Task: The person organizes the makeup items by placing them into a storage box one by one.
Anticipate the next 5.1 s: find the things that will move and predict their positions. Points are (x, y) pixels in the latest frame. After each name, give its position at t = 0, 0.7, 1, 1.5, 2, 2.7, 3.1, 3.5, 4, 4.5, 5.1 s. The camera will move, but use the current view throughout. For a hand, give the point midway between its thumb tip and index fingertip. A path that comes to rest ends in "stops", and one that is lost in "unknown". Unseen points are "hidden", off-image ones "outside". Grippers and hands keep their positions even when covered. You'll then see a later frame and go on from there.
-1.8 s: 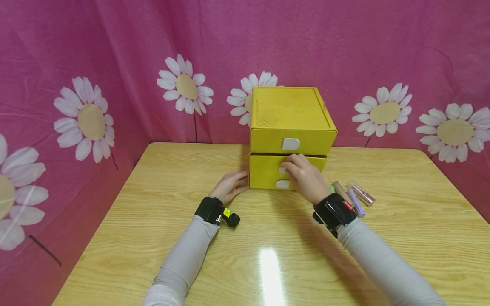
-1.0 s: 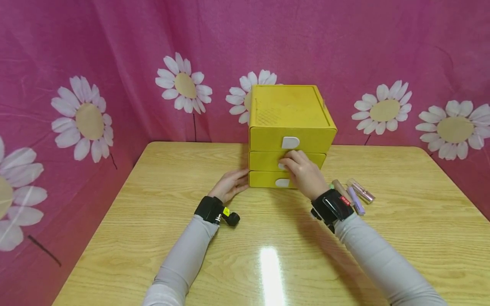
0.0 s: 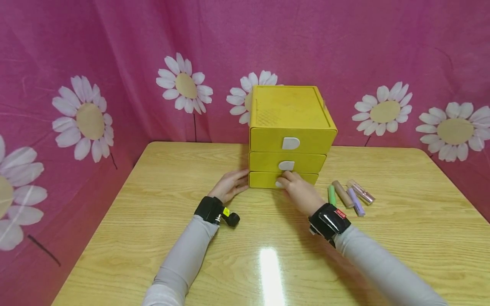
yellow drawer with white handle: (283, 180) (283, 181) (283, 183) (285, 187) (286, 193) (287, 201) (287, 203) stops
right hand: (281, 184) (281, 182) (282, 184) (284, 195) (285, 208) (287, 224) (287, 229) (287, 230) (298, 213) (328, 182) (328, 191)

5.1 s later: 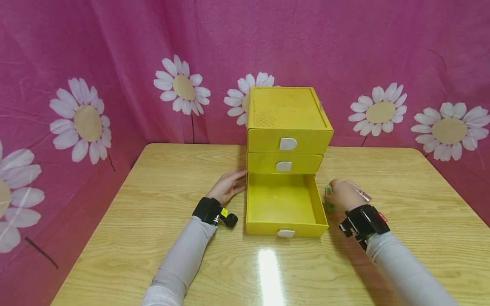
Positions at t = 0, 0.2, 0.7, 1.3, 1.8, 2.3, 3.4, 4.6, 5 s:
green makeup tube: (329, 199) (329, 199) (327, 198) (334, 195) (318, 193) (280, 192) (253, 196) stops
right hand: (326, 191) (325, 194) (325, 196) (328, 193) (313, 193) (282, 194) (255, 193) (254, 193) (257, 189)

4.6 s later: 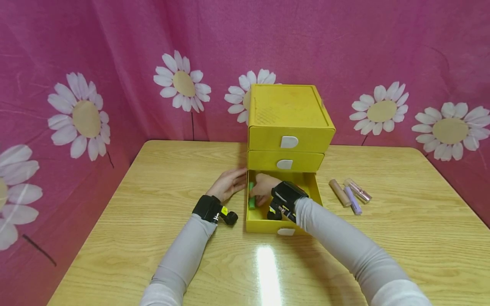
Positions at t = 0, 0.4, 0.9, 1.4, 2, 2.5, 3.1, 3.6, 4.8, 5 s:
brown makeup tube: (340, 193) (340, 193) (340, 193) (340, 193) (340, 193) (340, 193) (338, 189) (337, 188) (334, 184) (325, 185)
right hand: (254, 192) (257, 187) (261, 185) (285, 180) (336, 173) (336, 179) (335, 189) (335, 191) (323, 177) (315, 181)

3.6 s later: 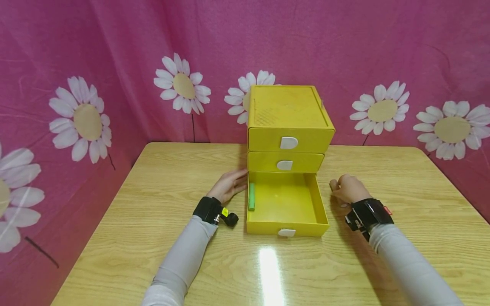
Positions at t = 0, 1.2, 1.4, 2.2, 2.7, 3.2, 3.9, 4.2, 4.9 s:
brown makeup tube: (336, 189) (332, 184) (323, 185) (285, 192) (269, 194) (265, 195) (259, 198) stops
right hand: (336, 192) (323, 177) (315, 181) (283, 192) (269, 194) (266, 195) (260, 192) (259, 193) (262, 183)

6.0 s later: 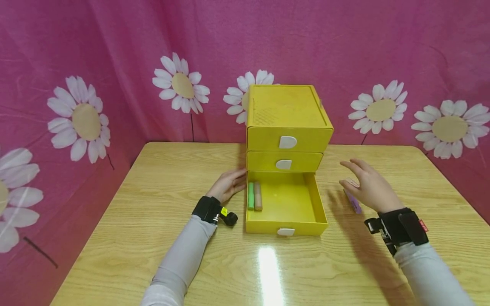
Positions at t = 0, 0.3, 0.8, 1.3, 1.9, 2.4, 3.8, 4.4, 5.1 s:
lavender makeup tube: (353, 201) (353, 201) (351, 198) (351, 197) (350, 198) (334, 190) (272, 193) (267, 195) (264, 196)
right hand: (340, 172) (346, 180) (348, 194) (348, 199) (345, 198) (328, 189) (275, 191) (269, 194) (267, 193)

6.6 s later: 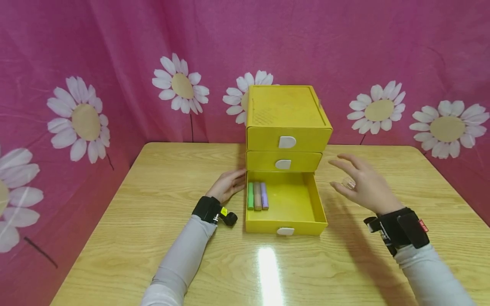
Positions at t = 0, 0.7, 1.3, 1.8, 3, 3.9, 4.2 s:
rose-gold lipstick with clear cap: (350, 184) (350, 184) (353, 187) (352, 190) (301, 189) (276, 193) (272, 193)
right hand: (330, 173) (350, 180) (349, 185) (347, 187) (301, 190) (280, 194) (276, 194)

